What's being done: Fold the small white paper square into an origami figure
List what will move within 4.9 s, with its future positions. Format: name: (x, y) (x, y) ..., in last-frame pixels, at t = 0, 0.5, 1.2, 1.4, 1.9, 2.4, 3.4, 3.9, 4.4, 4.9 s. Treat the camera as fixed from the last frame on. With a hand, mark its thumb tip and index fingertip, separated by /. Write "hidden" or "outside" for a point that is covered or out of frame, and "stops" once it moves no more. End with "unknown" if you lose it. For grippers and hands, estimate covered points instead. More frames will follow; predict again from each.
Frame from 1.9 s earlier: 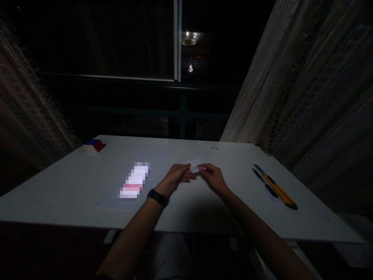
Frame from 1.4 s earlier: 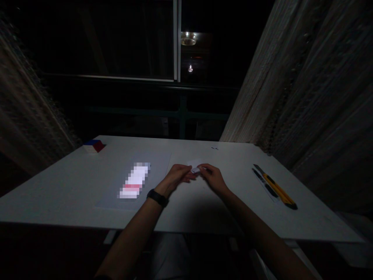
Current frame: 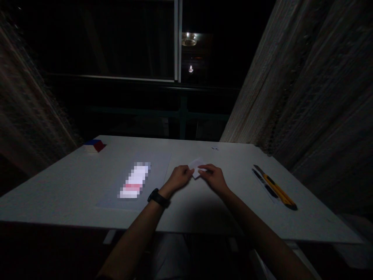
left hand: (194, 170)/(192, 177) (196, 168)/(194, 173) (195, 168)/(194, 173) (195, 168)/(194, 172) (195, 169)/(195, 172) (195, 169)/(193, 174) (195, 168)/(195, 172) (195, 168)/(196, 170) (197, 168)/(194, 175) (197, 169)/(194, 176)
right hand: (200, 172)/(198, 169) (197, 175)/(199, 167) (196, 174)/(200, 166) (196, 175)/(200, 166) (198, 174)/(202, 165) (199, 173)/(203, 166) (204, 170)/(208, 164) (205, 169)/(209, 163) (205, 170)/(207, 164) (207, 168)/(208, 162)

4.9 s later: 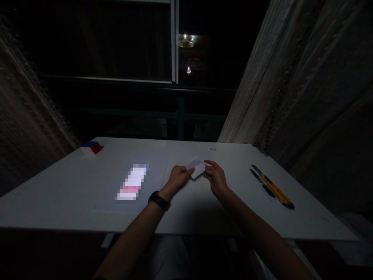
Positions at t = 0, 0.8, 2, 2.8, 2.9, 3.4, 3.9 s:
small white folded paper: (196, 168) (193, 165) (191, 174) (192, 188) (192, 188) (194, 182) (201, 182)
left hand: (195, 170)/(192, 177) (195, 171)/(195, 173) (191, 167)/(193, 163) (194, 180)/(194, 181) (194, 179)/(193, 180) (192, 173)/(192, 174) (195, 176)/(194, 181)
right hand: (205, 168)/(206, 162) (199, 168)/(201, 174) (198, 174)/(199, 177) (199, 182)/(198, 183) (200, 181)/(199, 183) (199, 173)/(199, 176) (201, 170)/(205, 176)

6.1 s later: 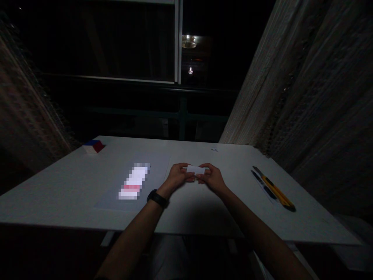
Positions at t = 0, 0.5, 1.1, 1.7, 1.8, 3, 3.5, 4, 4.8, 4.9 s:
small white folded paper: (196, 171) (195, 174) (195, 174) (195, 180) (195, 180) (195, 175) (196, 175) (197, 172) (193, 171) (193, 171)
left hand: (196, 175)/(193, 168) (197, 177)/(194, 172) (197, 175)/(194, 171) (194, 174)/(194, 177) (194, 174)/(194, 177) (192, 171)/(192, 173) (193, 170)/(193, 172) (199, 175)/(196, 166) (193, 177)/(190, 166) (193, 176)/(190, 167)
right hand: (197, 176)/(200, 169) (196, 179)/(198, 178) (197, 177)/(201, 181) (197, 175)/(197, 177) (197, 176)/(197, 178) (195, 178)/(196, 171) (194, 181)/(196, 170) (197, 178)/(201, 168) (197, 178)/(198, 168) (197, 178)/(198, 169)

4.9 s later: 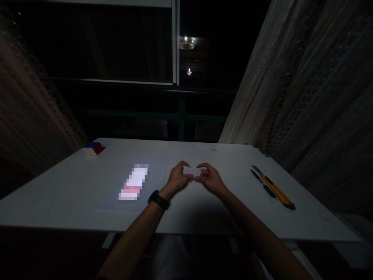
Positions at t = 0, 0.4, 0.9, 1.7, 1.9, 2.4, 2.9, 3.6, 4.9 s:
small white folded paper: (192, 172) (194, 170) (194, 170) (197, 171) (196, 171) (194, 171) (197, 172) (189, 172) (202, 182)
left hand: (193, 177)/(189, 168) (196, 175)/(192, 166) (195, 174)/(191, 165) (193, 168)/(194, 169) (191, 167)/(193, 170) (188, 165)/(188, 164) (196, 171)/(195, 167) (183, 161)/(181, 172) (191, 175)/(194, 171)
right hand: (197, 179)/(198, 169) (200, 176)/(200, 167) (200, 178)/(198, 167) (200, 175)/(199, 166) (201, 172)/(202, 164) (202, 170)/(202, 167) (199, 174)/(198, 163) (199, 175)/(198, 179) (207, 178)/(202, 170)

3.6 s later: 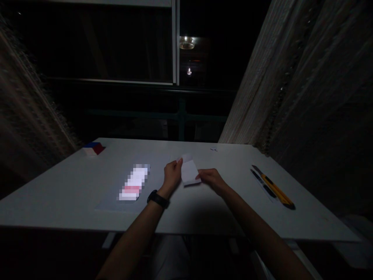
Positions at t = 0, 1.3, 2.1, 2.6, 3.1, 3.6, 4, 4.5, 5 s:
small white folded paper: (189, 171) (203, 181) (201, 184) (197, 183) (193, 181) (192, 179) (195, 171) (197, 174) (196, 176)
left hand: (183, 160)/(181, 171) (191, 174)/(194, 170) (195, 173)/(193, 174) (193, 170)/(190, 176) (193, 172)/(191, 166) (188, 163)/(190, 166) (191, 165)/(195, 168) (197, 178)/(197, 176) (193, 174)/(192, 176)
right hand: (199, 174)/(198, 179) (207, 177)/(202, 170) (201, 176)/(199, 177) (200, 177)/(201, 181) (198, 179)/(198, 181) (198, 182)/(196, 177) (201, 170)/(199, 172) (203, 168)/(204, 174) (205, 170)/(203, 169)

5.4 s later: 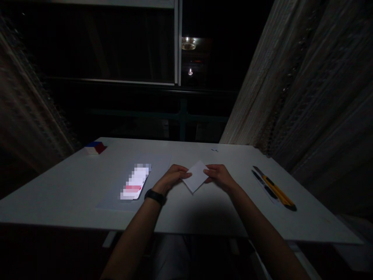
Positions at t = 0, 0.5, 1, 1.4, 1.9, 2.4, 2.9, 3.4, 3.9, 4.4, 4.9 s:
small white folded paper: (195, 177) (193, 178) (192, 167) (194, 158) (197, 157) (188, 159) (197, 172) (199, 169) (202, 163) (200, 161) (201, 160)
left hand: (192, 175)/(191, 175) (189, 175)/(192, 170) (173, 154)/(186, 164) (194, 169)/(196, 166) (193, 166)/(193, 163) (189, 163)/(189, 164) (196, 172)/(195, 173) (197, 173)/(193, 162) (198, 170)/(196, 162) (192, 166)/(195, 161) (193, 166)/(196, 161)
right hand: (205, 172)/(201, 169) (205, 177)/(199, 169) (205, 171)/(201, 165) (204, 167)/(202, 161) (203, 167)/(203, 160) (193, 176)/(193, 165) (198, 171)/(198, 171) (200, 168)/(200, 169) (203, 163)/(203, 164) stops

